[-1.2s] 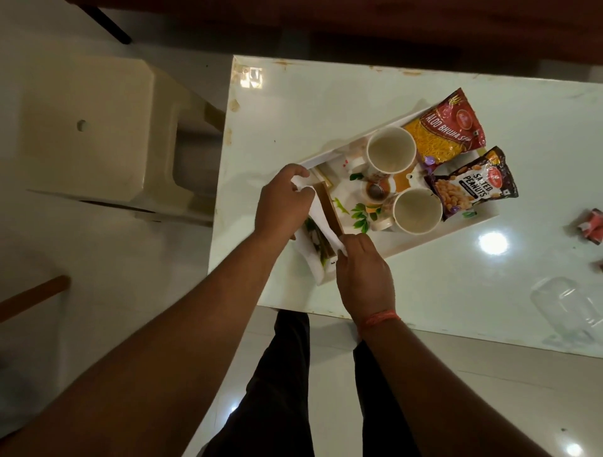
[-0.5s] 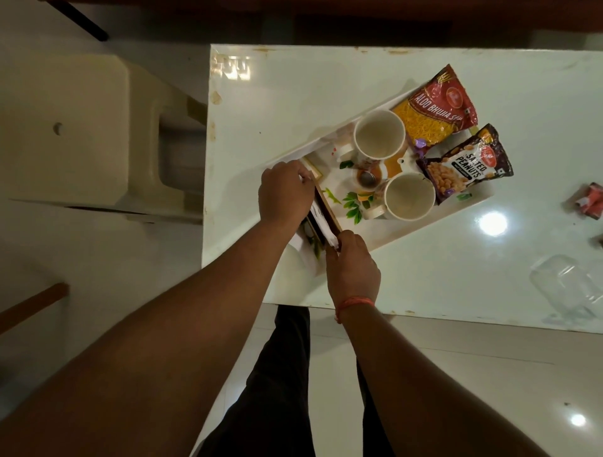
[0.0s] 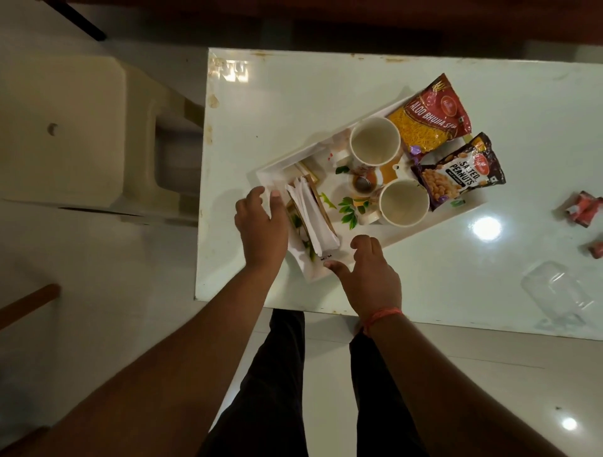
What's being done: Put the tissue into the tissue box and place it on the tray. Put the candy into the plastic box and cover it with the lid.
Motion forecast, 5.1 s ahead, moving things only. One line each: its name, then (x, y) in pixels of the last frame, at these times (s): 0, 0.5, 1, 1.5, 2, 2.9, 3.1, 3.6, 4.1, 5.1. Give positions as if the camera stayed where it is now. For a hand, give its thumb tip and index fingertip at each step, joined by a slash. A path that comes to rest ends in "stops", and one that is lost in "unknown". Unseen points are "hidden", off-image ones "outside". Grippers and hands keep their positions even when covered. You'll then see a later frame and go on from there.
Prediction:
white serving tray with mugs and snacks: (370, 186) (370, 186) (375, 186) (380, 180) (416, 177) stops
red wrapped candy: (581, 211) (581, 211) hidden hidden hidden hidden hidden hidden outside outside
red wrapped candy: (596, 250) (596, 250) (596, 250) hidden hidden hidden hidden hidden outside outside
left hand: (274, 192)/(266, 188) (259, 204)/(250, 202) (249, 205)/(269, 209) (255, 175)/(274, 186) (299, 125)/(311, 149) (305, 127)/(311, 147) (306, 128)/(307, 152) (487, 122)/(494, 88) (593, 222)/outside (599, 298)/outside
right hand: (326, 260)/(353, 248) (465, 143)/(471, 153) (492, 94)/(463, 139) (506, 104)/(473, 148) (565, 136)/(509, 175) (567, 139)/(509, 176) (565, 141)/(511, 175) outside/(601, 195) outside outside

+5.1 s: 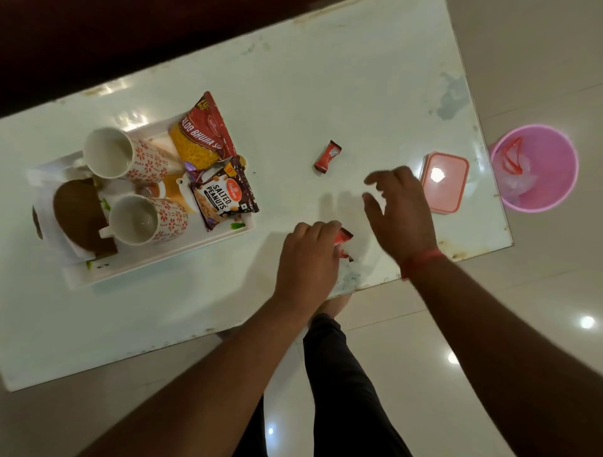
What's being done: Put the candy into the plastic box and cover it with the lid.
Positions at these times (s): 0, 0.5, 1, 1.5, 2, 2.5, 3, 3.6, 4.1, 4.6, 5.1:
red wrapped candy: (327, 156) (337, 177) (348, 239) (348, 239) hidden hidden hidden hidden hidden hidden hidden
clear plastic box: (351, 249) (351, 249) (342, 245) (344, 247) (338, 254) (348, 250) (348, 251) (345, 252) (345, 251) (331, 192) (309, 155)
pink plastic lid: (444, 182) (444, 182) (444, 182) (421, 181) (362, 237) (354, 243) (354, 245) (351, 246) (350, 245) (334, 187) (311, 151)
left hand: (339, 249)/(337, 226) (301, 234)/(303, 216) (308, 239)/(312, 224) (313, 229)/(318, 216) (332, 220)/(336, 219) (330, 237)/(323, 229) (326, 236)/(325, 235) (321, 232)/(329, 212) (320, 237)/(327, 216) (313, 161)/(321, 156) (297, 122)/(295, 125)
right hand: (368, 197)/(369, 181) (347, 176)/(348, 167) (392, 224)/(406, 207) (403, 198)/(432, 176) (382, 219)/(365, 221) (375, 254)/(384, 240) (378, 262)/(385, 242) (369, 267)/(379, 241) (374, 257)/(380, 247) (348, 206)/(356, 205) (318, 173)/(330, 173)

